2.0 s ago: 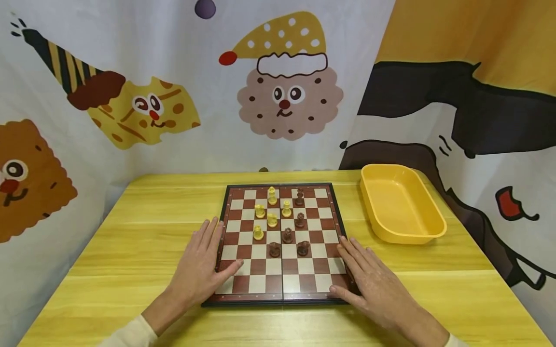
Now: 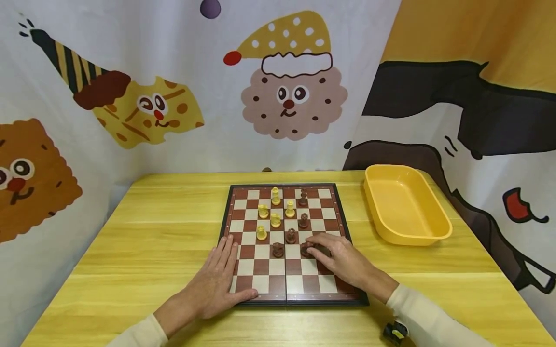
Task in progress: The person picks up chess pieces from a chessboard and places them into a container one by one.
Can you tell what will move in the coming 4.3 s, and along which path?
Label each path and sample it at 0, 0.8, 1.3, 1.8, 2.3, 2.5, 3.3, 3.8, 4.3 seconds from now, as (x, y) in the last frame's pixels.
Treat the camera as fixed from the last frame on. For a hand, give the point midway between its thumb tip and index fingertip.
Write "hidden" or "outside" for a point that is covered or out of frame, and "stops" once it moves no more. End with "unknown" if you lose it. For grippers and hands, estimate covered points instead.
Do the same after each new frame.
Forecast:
dark brown chess knight: (307, 249) (306, 249) (309, 248) (323, 234) (347, 225) (358, 222) (408, 205) (405, 215) (405, 215)
right hand: (307, 247) (305, 249) (309, 244) (323, 232) (350, 222) (361, 219) (414, 200) (421, 196) (406, 194)

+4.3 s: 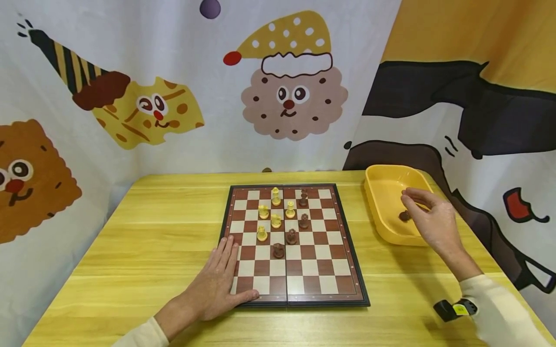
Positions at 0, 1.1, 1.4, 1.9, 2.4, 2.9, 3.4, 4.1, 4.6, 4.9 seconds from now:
dark brown chess bishop: (304, 222) (304, 222) (304, 222) (304, 222) (304, 222) (303, 220) (304, 220) (312, 220) (323, 220) (329, 220)
right hand: (407, 194) (351, 202) (340, 205) (319, 210) (307, 217) (301, 220) (302, 219) (310, 218) (322, 216) (330, 217)

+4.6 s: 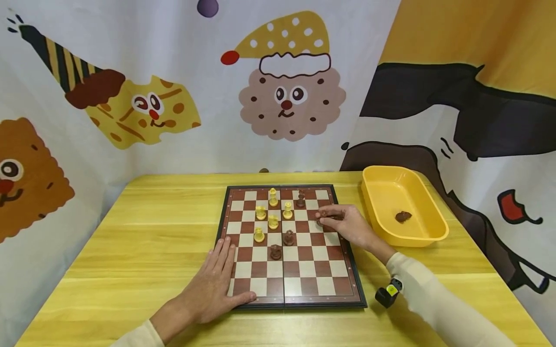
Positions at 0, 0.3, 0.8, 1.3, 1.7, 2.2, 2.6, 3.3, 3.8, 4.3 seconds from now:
dark brown chess bishop: (321, 221) (327, 221) (337, 216) (353, 211) (366, 207) (381, 204) (390, 205) (381, 221) stops
right hand: (320, 217) (328, 218) (337, 214) (352, 209) (367, 203) (384, 197) (394, 196) (393, 193) (379, 189) (364, 187)

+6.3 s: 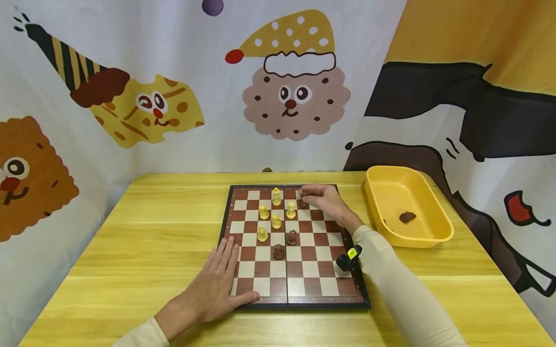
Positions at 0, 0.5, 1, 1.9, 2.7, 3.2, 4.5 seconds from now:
tall dark brown chess king: (303, 200) (303, 200) (305, 199) (321, 189) (378, 182) (405, 181) (387, 183)
right hand: (302, 194) (302, 195) (303, 195) (320, 185) (379, 177) (408, 177) (385, 174)

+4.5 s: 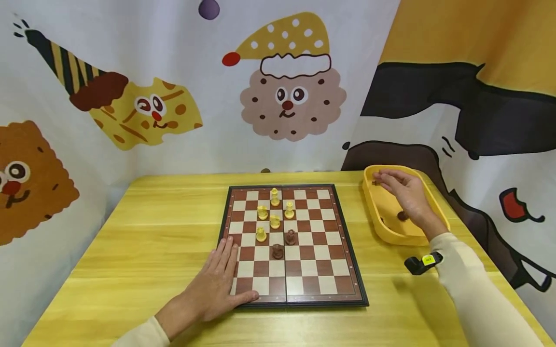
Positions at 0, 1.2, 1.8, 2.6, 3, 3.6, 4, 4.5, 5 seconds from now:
dark brown chess pawn: (291, 237) (291, 237) (290, 236) (291, 237) (290, 238) (297, 225) (313, 223) (336, 209) (359, 206)
right hand: (381, 174) (302, 221) (289, 235) (288, 238) (288, 239) (296, 222) (311, 222) (337, 208) (360, 203)

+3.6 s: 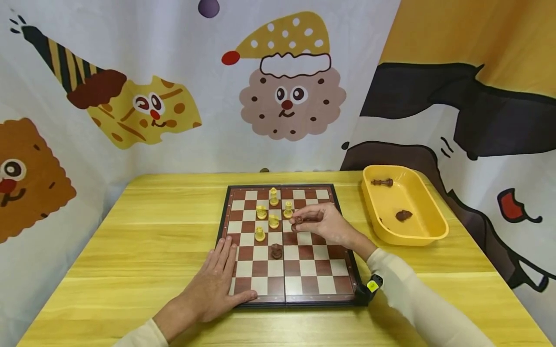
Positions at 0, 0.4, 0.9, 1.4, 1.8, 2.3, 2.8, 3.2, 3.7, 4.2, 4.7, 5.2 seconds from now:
dark brown chess pawn: (296, 225) (312, 223) (336, 209) (358, 206) (383, 200) (402, 201) (393, 211) stops
right hand: (295, 222) (311, 222) (336, 207) (359, 203) (384, 197) (404, 195) (408, 185) (396, 188) (383, 194) (354, 210) (320, 229) (299, 239)

